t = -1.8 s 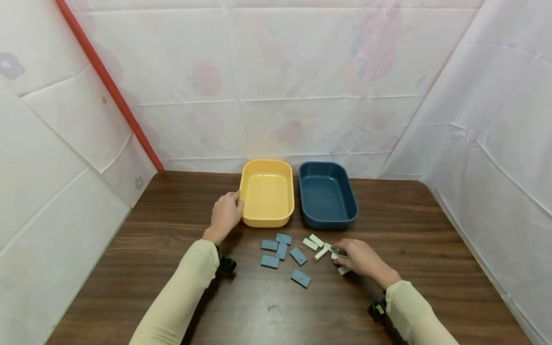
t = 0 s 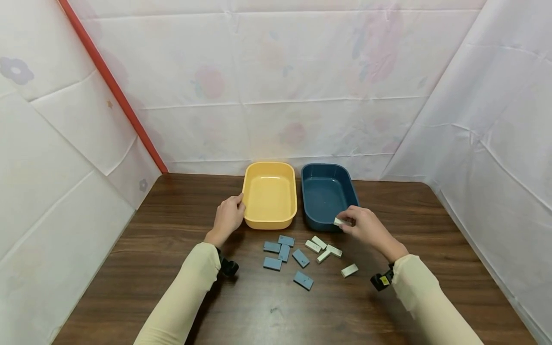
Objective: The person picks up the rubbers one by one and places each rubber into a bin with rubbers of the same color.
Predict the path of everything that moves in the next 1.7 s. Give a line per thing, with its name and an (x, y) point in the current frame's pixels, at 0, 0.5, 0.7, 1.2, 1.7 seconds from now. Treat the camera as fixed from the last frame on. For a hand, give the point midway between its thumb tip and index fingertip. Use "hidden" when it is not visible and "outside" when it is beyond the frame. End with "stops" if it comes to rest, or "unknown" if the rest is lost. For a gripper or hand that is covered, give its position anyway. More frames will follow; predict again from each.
white rubber eraser: (340, 222) (337, 216) (335, 212) (330, 210) (324, 213)
right hand: (332, 224) (328, 217) (326, 213) (322, 210) (316, 213)

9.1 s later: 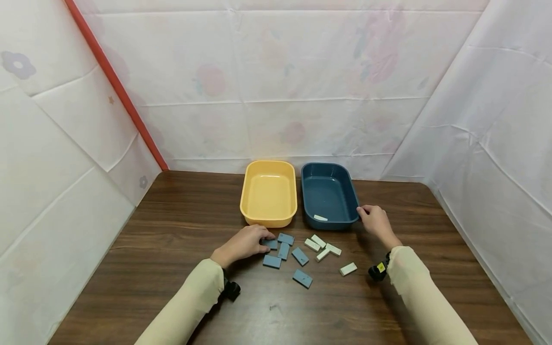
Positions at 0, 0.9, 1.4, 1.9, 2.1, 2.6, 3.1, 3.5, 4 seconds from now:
blue-grey rubber eraser: (270, 244) (269, 239) (270, 227) (267, 214) (266, 211) (264, 209) (266, 211) (267, 214) (267, 216)
left hand: (265, 246) (264, 241) (265, 229) (262, 215) (261, 213) (260, 211) (260, 213) stops

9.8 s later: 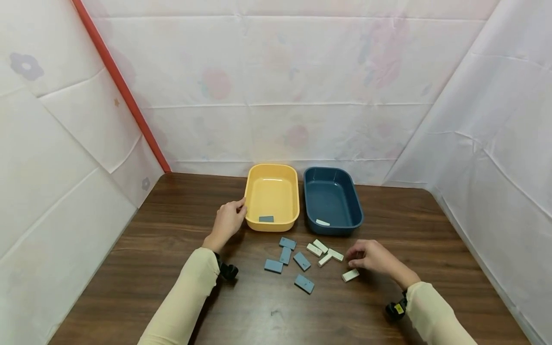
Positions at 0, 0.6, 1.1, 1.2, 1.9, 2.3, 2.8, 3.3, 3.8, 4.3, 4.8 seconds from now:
white rubber eraser: (350, 275) (350, 276) (349, 275) (349, 275) (348, 274) (347, 274) (347, 265) (349, 247) (346, 229) (346, 217) (342, 213)
right hand: (341, 262) (339, 275) (338, 280) (338, 280) (337, 278) (336, 277) (336, 266) (340, 249) (338, 230) (337, 219) (334, 215)

